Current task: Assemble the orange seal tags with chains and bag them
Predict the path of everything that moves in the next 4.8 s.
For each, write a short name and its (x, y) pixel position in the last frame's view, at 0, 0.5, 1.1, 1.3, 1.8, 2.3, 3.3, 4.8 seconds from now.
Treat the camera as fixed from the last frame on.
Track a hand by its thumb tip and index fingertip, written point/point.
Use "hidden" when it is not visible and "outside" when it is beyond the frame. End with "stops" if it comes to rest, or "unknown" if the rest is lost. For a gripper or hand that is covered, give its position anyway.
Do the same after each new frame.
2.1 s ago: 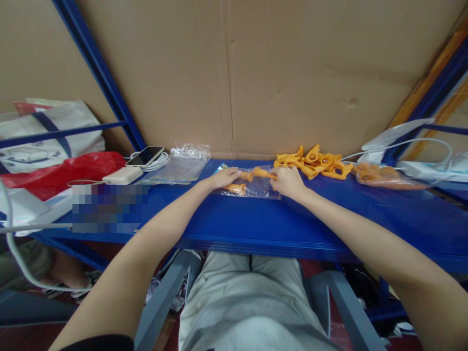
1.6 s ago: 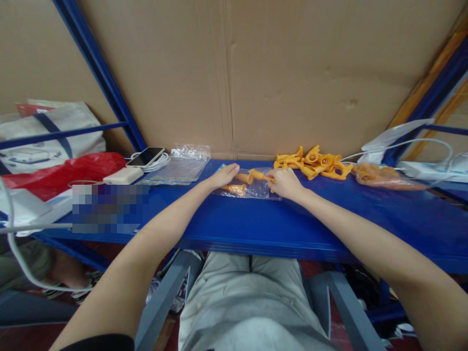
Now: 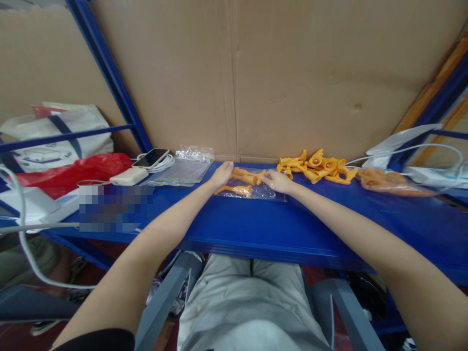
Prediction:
clear plastic bag with orange tags: (247, 185) (246, 183) (246, 179) (246, 179) (248, 177) (241, 175) (241, 175) (245, 179)
orange seal tag: (286, 171) (286, 171) (286, 171) (286, 171) (281, 168) (282, 172) (270, 170) (258, 181)
left hand: (232, 161)/(235, 164) (234, 167)/(237, 170) (239, 175)/(240, 178) (240, 175)/(240, 178) (239, 175)/(237, 179) (233, 174)/(230, 178) (233, 173)/(230, 177) (236, 166)/(236, 167)
right hand: (260, 176)/(262, 180) (254, 182)/(257, 179) (254, 185)/(248, 184) (253, 187)/(246, 185) (279, 166)/(272, 170) (291, 172)/(287, 172) (273, 171)/(265, 162) (261, 176)/(256, 171)

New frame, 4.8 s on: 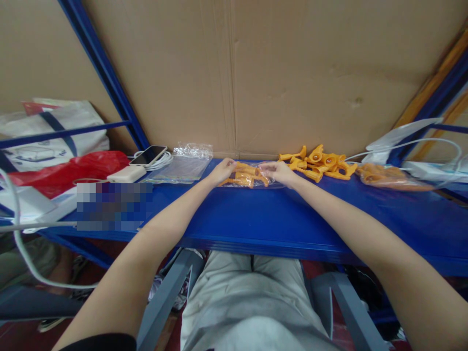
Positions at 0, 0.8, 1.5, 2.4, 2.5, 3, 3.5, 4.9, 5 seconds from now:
orange seal tag: (257, 177) (248, 177) (249, 177) (248, 177) (248, 177) (248, 178) (247, 178) hidden hidden
orange seal tag: (296, 164) (296, 164) (284, 167) (273, 166) (270, 168) (265, 165) (264, 167) hidden hidden
left hand: (235, 163)/(235, 164) (230, 164)/(232, 165) (230, 166)/(233, 165) (230, 166)/(233, 164) (230, 166)/(232, 165) (227, 164)/(229, 164) (226, 162)/(228, 162) (230, 164)/(233, 162) (229, 163)/(233, 162)
right hand: (261, 173)/(256, 168) (262, 175)/(264, 181) (288, 171)/(287, 164) (285, 152)/(279, 151) (282, 155)/(275, 154) (282, 158)/(277, 157) (278, 161)/(274, 160) (260, 171)/(266, 178) (259, 173)/(265, 179)

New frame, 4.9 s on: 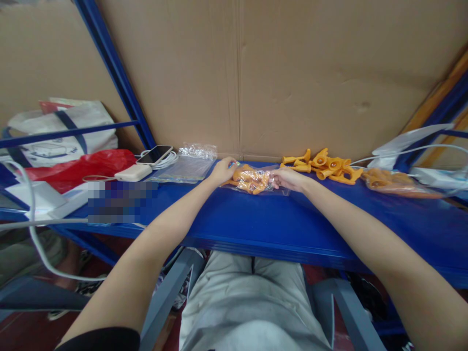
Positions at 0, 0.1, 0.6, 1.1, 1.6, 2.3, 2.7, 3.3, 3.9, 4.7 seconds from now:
clear plastic bag with orange tags: (249, 179) (250, 179) (248, 178) (248, 177) (248, 182) (254, 191) (255, 192) (257, 196) (256, 193) (256, 191)
left hand: (234, 165)/(237, 164) (233, 165)/(237, 164) (236, 167)/(239, 166) (230, 166)/(234, 162) (232, 163)/(234, 156) (238, 169)/(236, 165) (237, 173)/(235, 169) (238, 176)/(238, 173) (235, 172)/(236, 169) (233, 176)/(233, 168)
right hand: (264, 173)/(269, 180) (263, 175)/(268, 181) (264, 176)/(266, 183) (254, 180)/(259, 181) (280, 164)/(279, 163) (271, 174)/(273, 173) stops

